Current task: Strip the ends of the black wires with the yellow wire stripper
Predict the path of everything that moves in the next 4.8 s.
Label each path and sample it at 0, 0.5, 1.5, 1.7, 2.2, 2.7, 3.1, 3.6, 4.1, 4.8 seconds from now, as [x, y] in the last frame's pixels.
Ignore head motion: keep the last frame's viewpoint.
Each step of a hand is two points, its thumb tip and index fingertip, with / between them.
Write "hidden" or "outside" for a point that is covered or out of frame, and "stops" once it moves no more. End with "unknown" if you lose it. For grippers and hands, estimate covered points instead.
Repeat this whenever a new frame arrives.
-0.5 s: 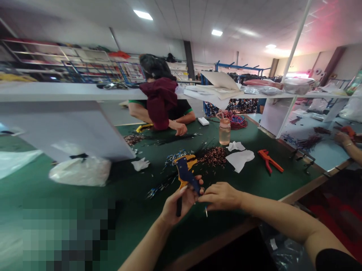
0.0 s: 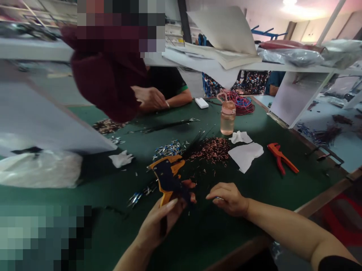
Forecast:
yellow and navy wire stripper: [169, 181] [175, 183] [176, 182] [176, 182] [182, 185] [190, 187] [191, 188] [192, 189] [192, 188] [192, 192]
thin black wire: [218, 198] [220, 195] [219, 195] [218, 194] [228, 181] [224, 194] [224, 194] [221, 199] stops
left hand: [173, 201]/[186, 184] [180, 204]/[192, 186] [182, 208]/[194, 187] [185, 206]/[194, 185] [188, 214]/[201, 189] [196, 218]/[206, 194] [198, 216]/[206, 194] [200, 214]/[206, 196] [201, 213]/[206, 198] [205, 208]/[200, 215]
right hand: [213, 203]/[203, 203] [213, 196]/[203, 195] [211, 197]/[205, 199] [210, 195]/[204, 196] [221, 180]/[218, 184] [215, 191]/[212, 196] [216, 190]/[212, 196] [214, 195]/[209, 201] stops

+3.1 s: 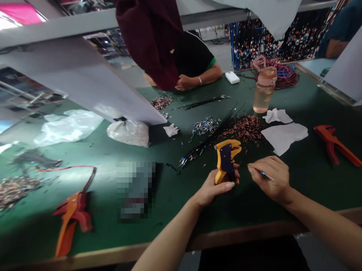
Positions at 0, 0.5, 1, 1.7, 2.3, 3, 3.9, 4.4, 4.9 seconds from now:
yellow and navy wire stripper: [226, 160] [227, 161] [226, 160] [227, 164] [226, 161] [227, 165] [232, 168] stops
thin black wire: [259, 172] [256, 176] [256, 176] [258, 176] [262, 171] [258, 175] [264, 155] stops
left hand: [233, 185]/[238, 168] [235, 184]/[239, 169] [235, 184]/[238, 171] [239, 180]/[233, 184] [235, 187]/[239, 171] [240, 183]/[236, 183] [234, 197]/[245, 183] [237, 197]/[245, 185] [243, 188]/[235, 192]
right hand: [250, 167]/[247, 171] [248, 170]/[244, 174] [248, 171]/[245, 174] [249, 170]/[246, 174] [253, 166]/[249, 169] [250, 168]/[247, 173] [258, 152]/[255, 160] [256, 152]/[254, 164] [256, 153]/[254, 162]

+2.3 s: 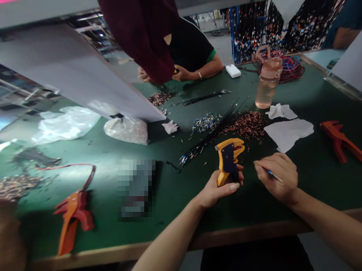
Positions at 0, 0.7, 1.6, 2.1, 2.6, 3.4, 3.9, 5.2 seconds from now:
yellow and navy wire stripper: [228, 160] [230, 163] [234, 167] [235, 168] [234, 167] [217, 154] [225, 157] [234, 160]
thin black wire: [266, 171] [262, 175] [268, 153] [265, 154] [266, 154] [259, 160] [254, 165] [257, 170]
left hand: [238, 188]/[242, 170] [244, 183]/[239, 182] [238, 198]/[249, 183] [240, 197]/[248, 185] [247, 188]/[238, 191] [231, 177]/[237, 167] [238, 181]/[244, 169] [245, 190]/[249, 174]
right hand: [257, 165]/[252, 168] [253, 167]/[250, 172] [263, 151]/[259, 158] [260, 151]/[258, 163] [260, 151]/[257, 161] [250, 158]/[249, 164] [248, 165]/[245, 168] [251, 167]/[249, 173]

